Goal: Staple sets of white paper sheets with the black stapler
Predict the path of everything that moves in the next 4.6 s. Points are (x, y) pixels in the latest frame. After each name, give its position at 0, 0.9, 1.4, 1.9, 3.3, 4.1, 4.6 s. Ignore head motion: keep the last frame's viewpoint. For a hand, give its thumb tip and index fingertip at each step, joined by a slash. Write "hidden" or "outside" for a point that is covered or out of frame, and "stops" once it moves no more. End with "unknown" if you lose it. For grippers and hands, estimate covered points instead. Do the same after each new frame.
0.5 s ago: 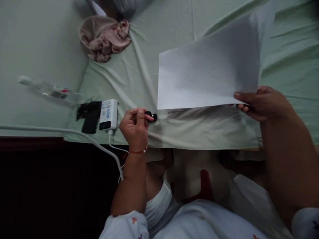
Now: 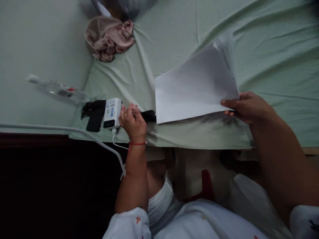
stack of white paper sheets: (197, 85) (193, 89) (218, 70) (218, 78) (239, 80) (249, 71) (250, 79)
left hand: (134, 107)/(138, 105) (147, 112)/(147, 104) (181, 115)/(187, 111) (214, 134)/(216, 138) (191, 96)/(187, 98) (188, 95)/(181, 104) (188, 103)/(180, 110)
right hand: (220, 104)/(222, 104) (215, 100)/(216, 102) (240, 90)/(243, 91) (238, 93)/(240, 96) (270, 86)/(268, 83) (273, 85)/(274, 83) (279, 92)/(280, 87)

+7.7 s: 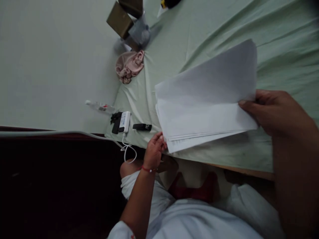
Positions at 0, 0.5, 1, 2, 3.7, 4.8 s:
stack of white paper sheets: (208, 100) (201, 113) (205, 119) (200, 112) (196, 105) (187, 100)
left hand: (164, 134)/(164, 134) (163, 136)/(163, 139) (166, 135)/(162, 141) (155, 130)/(160, 135) (167, 133)/(163, 125) (168, 133)/(166, 122)
right hand: (237, 104)/(234, 105) (227, 114)/(221, 114) (232, 118)/(234, 120) (228, 115)/(227, 116) (214, 119)/(221, 114) (216, 111)/(218, 118)

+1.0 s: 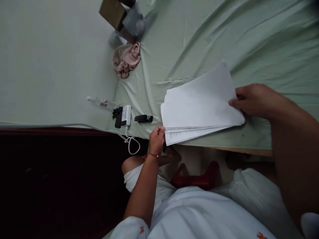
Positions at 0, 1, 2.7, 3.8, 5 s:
stack of white paper sheets: (204, 106) (199, 99) (195, 92) (186, 87) (176, 104)
left hand: (166, 125)/(163, 131) (155, 120)/(161, 125) (167, 123)/(163, 116) (168, 122)/(166, 113) (165, 129)/(163, 121)
right hand: (232, 103)/(234, 105) (227, 98)/(226, 99) (213, 103)/(220, 98) (215, 96)/(217, 102) (215, 92)/(221, 99)

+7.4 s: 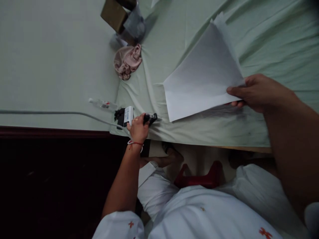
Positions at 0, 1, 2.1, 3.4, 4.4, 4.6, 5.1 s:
stack of white paper sheets: (205, 76) (205, 83) (202, 86) (198, 85) (200, 89) stops
black stapler: (149, 119) (164, 121) (169, 121) (156, 122) stops
left hand: (147, 122)/(147, 114) (163, 124)/(166, 115) (165, 112)/(164, 105) (161, 122)/(164, 119) (174, 124)/(171, 130) (173, 123)/(171, 130) (171, 125)/(171, 127)

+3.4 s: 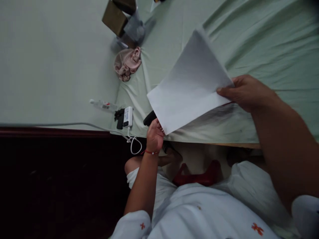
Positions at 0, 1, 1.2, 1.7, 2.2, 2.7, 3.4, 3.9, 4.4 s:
stack of white paper sheets: (191, 85) (194, 89) (196, 90) (195, 90) (194, 87) (194, 86) (197, 80) (197, 79) (187, 76)
left hand: (157, 120)/(161, 119) (170, 123)/(168, 128) (169, 122)/(167, 129) (167, 123)/(168, 126) (166, 123)/(169, 123) (169, 127)/(166, 129) (170, 124)/(167, 131) (167, 124)/(167, 128) (148, 106)/(155, 104)
right hand: (217, 92)/(216, 95) (222, 89)/(221, 92) (222, 89)/(221, 93) (221, 89)/(218, 91) (221, 90)/(219, 92) (222, 88)/(219, 90) (223, 86)/(220, 87) (222, 87)/(221, 87) (219, 84)/(218, 85)

